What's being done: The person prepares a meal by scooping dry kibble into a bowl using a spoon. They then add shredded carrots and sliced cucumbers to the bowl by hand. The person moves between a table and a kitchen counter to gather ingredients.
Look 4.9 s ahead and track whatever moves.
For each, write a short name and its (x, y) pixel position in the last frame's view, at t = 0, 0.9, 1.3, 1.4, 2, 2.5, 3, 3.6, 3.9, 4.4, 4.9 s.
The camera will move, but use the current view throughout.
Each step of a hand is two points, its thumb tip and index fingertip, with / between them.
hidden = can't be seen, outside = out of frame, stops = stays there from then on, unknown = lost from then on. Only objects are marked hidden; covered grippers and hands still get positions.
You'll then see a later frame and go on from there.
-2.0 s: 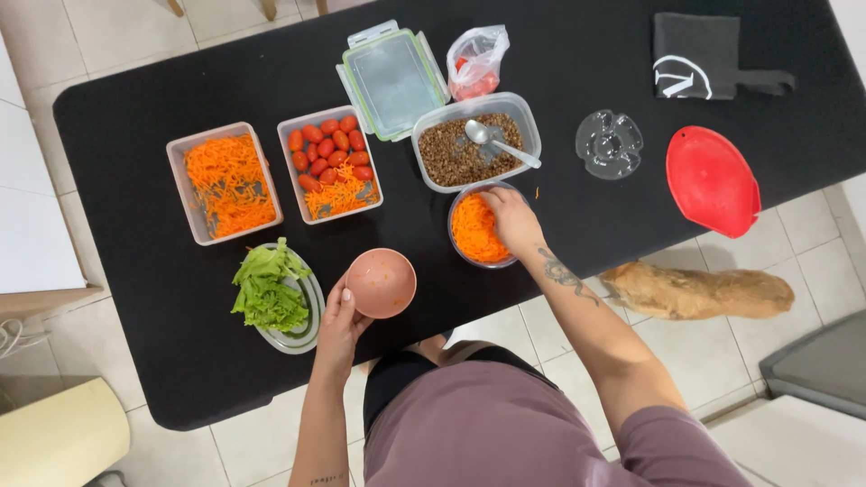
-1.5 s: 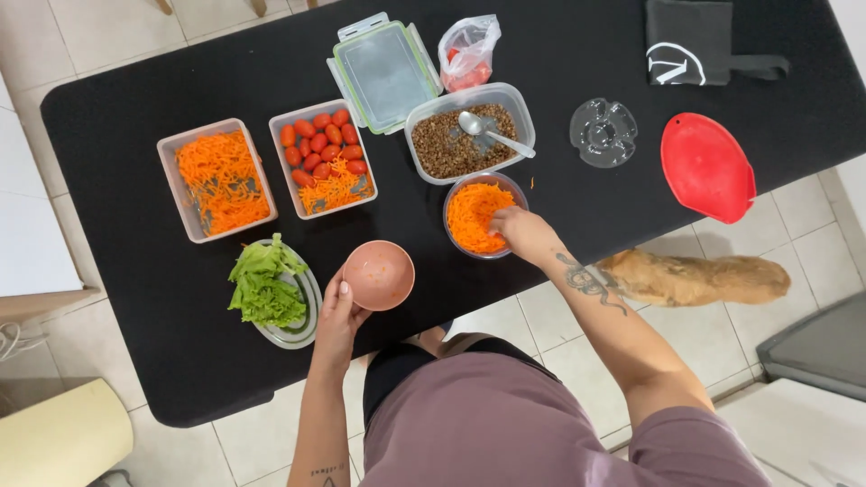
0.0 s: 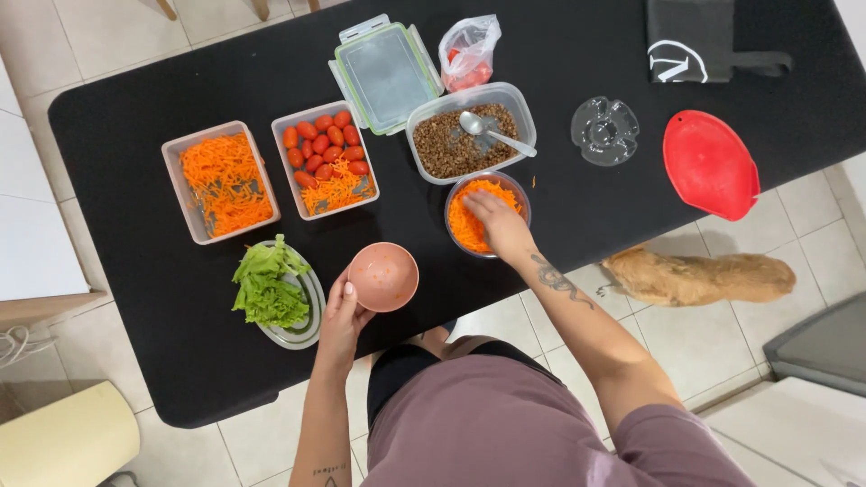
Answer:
left hand: (348, 283)/(352, 266) (352, 282)/(356, 265) (359, 269)/(359, 256) (358, 270)/(358, 258) (348, 291)/(344, 281) (438, 403)/(454, 386) outside outside outside outside outside
right hand: (486, 221)/(464, 202) (508, 229)/(496, 226) (505, 229)/(488, 217) (506, 229)/(488, 216) (494, 225)/(490, 219) (470, 349)/(477, 327) outside outside outside outside outside

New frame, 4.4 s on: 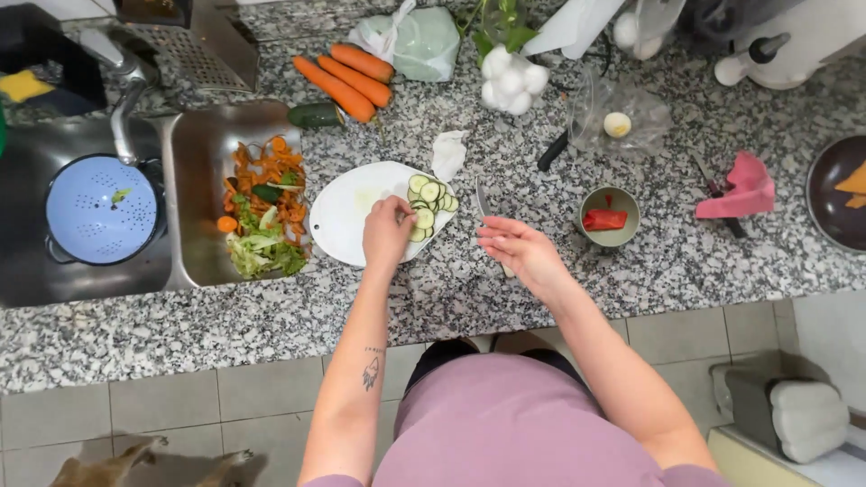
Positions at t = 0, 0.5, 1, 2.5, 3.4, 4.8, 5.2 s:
bunch of cucumber slices: (429, 204) (428, 206) (424, 212) (387, 216) (370, 217) (394, 397) outside
left hand: (417, 218)/(410, 214) (429, 237)/(413, 218) (421, 239)/(417, 214) (378, 206)/(379, 186) (342, 199)/(358, 192) (362, 414)/(367, 394) outside
right hand: (496, 241)/(488, 220) (444, 197)/(451, 190) (432, 209)/(432, 196) (434, 192)/(431, 183) (421, 197)/(416, 178) (441, 222)/(441, 204) outside

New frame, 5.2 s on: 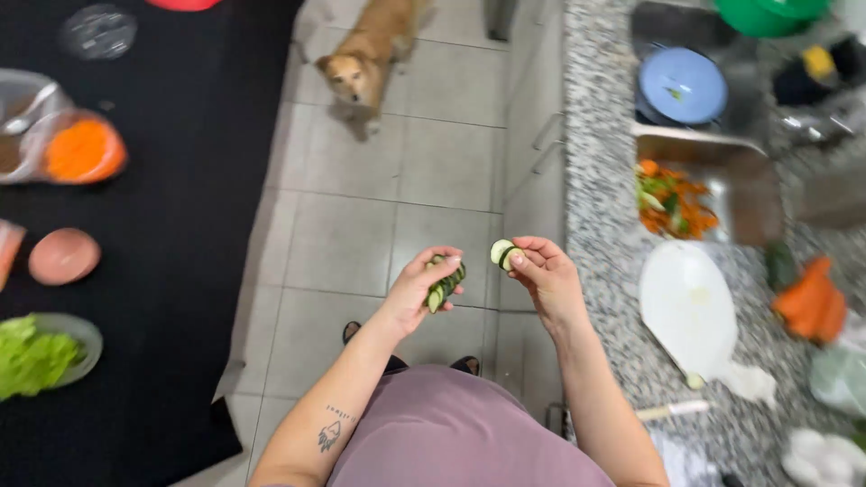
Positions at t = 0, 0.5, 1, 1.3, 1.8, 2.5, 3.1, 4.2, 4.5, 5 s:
bunch of cucumber slices: (444, 283) (170, 292) (63, 298) (39, 262) outside outside outside outside outside outside
cucumber slice: (511, 258) (204, 240) (96, 109) (97, 123) (109, 145) (128, 159) hidden (124, 159) stops
cucumber slice: (501, 252) (188, 256) (64, 279) (41, 253) outside outside outside outside outside outside
left hand: (455, 259)/(454, 253) (158, 264)/(171, 264) (38, 279)/(51, 284) (12, 252)/(24, 258) outside outside outside outside outside outside
right hand: (512, 259)/(516, 246) (191, 238)/(204, 226) (91, 104)/(87, 95) (93, 115)/(86, 114) (103, 138)/(99, 137) (113, 149)/(111, 147) outside (68, 148)/(78, 144) (79, 132)/(81, 136) (81, 128)/(72, 125)

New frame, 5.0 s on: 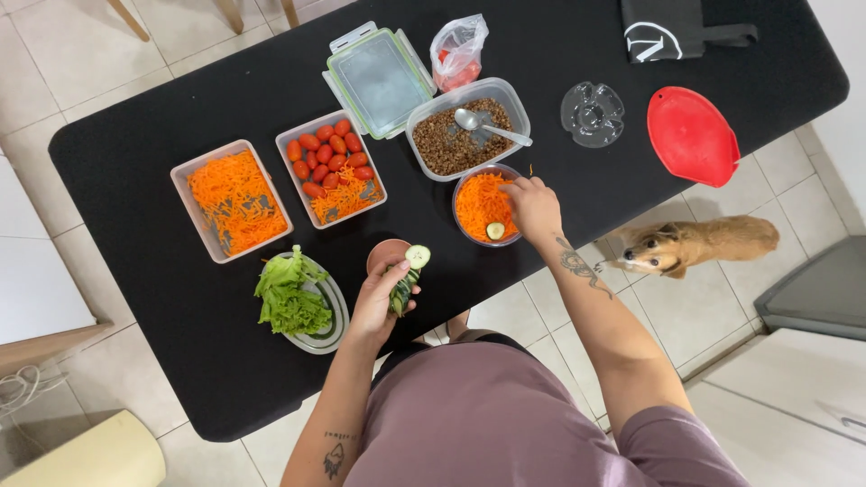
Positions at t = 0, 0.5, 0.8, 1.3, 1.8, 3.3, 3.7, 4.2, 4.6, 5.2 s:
bunch of cucumber slices: (403, 288) (406, 287) (457, 280) (530, 297) (540, 335) (528, 281) (529, 295) (521, 283) (521, 290) (512, 294)
cucumber slice: (418, 256) (414, 253) (453, 247) (499, 225) (484, 232) (497, 233) stops
cucumber slice: hidden hidden hidden hidden hidden (499, 202) (471, 212) (487, 217) stops
cucumber slice: hidden hidden hidden hidden hidden hidden hidden (513, 265) (482, 190) (489, 196)
left hand: (408, 263)/(405, 261) (406, 262)/(405, 259) (450, 257)/(445, 257) (514, 278)/(506, 276) (522, 331)/(517, 313) (518, 269)/(507, 266) (517, 284)/(507, 281) (507, 272)/(498, 266) (508, 278)/(499, 272) (483, 297)/(488, 276)
right hand: (509, 204)/(506, 194) (501, 226)/(494, 211) (493, 212)/(492, 204) (502, 217)/(492, 213) (484, 223)/(479, 214) (506, 195)/(502, 190) (474, 205)/(469, 200) (519, 263)/(510, 251) (487, 187)/(487, 181) (495, 222)/(492, 214)

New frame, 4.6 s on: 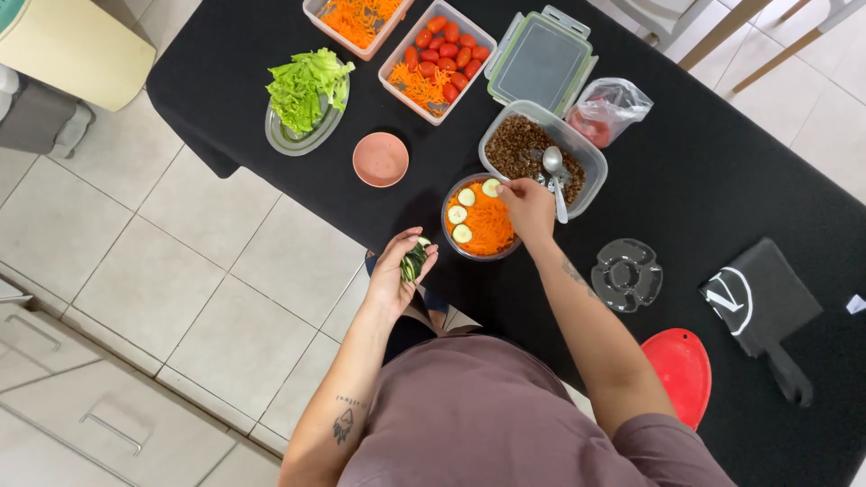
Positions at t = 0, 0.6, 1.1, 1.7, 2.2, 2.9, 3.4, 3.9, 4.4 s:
bunch of cucumber slices: (413, 260) (405, 252) (419, 237) (407, 256) (422, 254) (424, 249) (421, 248) (407, 251) (405, 251)
cucumber slice: hidden hidden (452, 237) (501, 194) stops
cucumber slice: hidden hidden hidden hidden hidden (429, 247) (446, 234) (514, 203) (508, 208)
left hand: (417, 238)/(419, 231) (386, 223)/(410, 222) (402, 215)/(419, 214) (408, 236)/(410, 232) (422, 233)/(424, 225) (418, 233)/(422, 220) (433, 244)/(421, 224) (422, 248)/(408, 230) (421, 251)/(406, 230)
right hand: (496, 189)/(502, 189) (463, 200)/(470, 197) (459, 236)/(462, 230) (504, 181)/(516, 194) (437, 245)/(448, 234) (440, 251)/(444, 246) (457, 239)/(458, 241) (521, 198)/(526, 189) (507, 196)/(511, 196)

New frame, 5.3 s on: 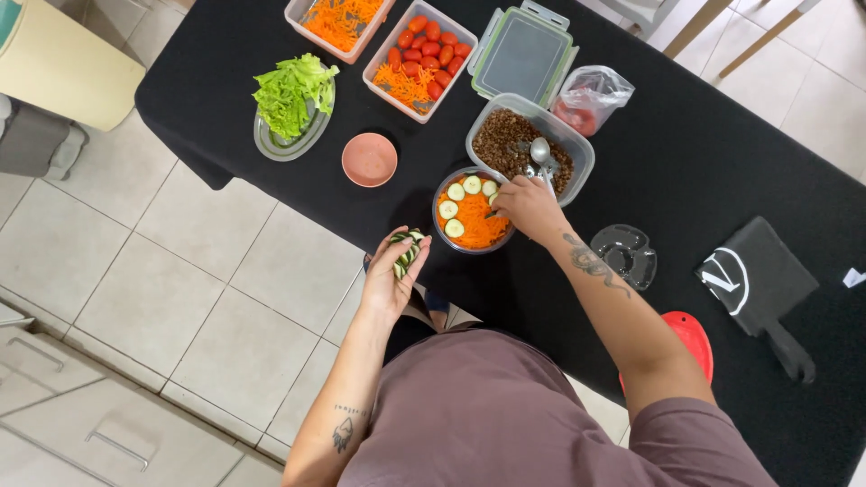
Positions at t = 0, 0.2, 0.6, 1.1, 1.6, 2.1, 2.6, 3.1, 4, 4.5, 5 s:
cucumber slice: hidden hidden hidden hidden hidden (431, 243) (490, 233) (489, 234) (487, 236) (487, 236) hidden
cucumber slice: hidden hidden hidden hidden hidden hidden hidden hidden hidden (474, 213) (471, 239)
left hand: (410, 241)/(406, 231) (411, 243)/(406, 233) (409, 240)/(412, 230) (414, 237)/(421, 217) (417, 237)/(416, 220) (401, 235)/(398, 224) (399, 241)/(396, 231) (407, 242)/(413, 222) (403, 243)/(410, 219) (388, 243)/(393, 220) (391, 245)/(398, 222)
right hand: (495, 217)/(500, 209) (495, 211)/(504, 205) (495, 214)/(501, 209) (422, 245)/(420, 236) (425, 251)/(429, 240) (446, 243)/(448, 232) (498, 226)/(493, 223) (432, 241)/(437, 233) (418, 249)/(417, 243) (480, 216)/(484, 209) (474, 233)/(475, 228)

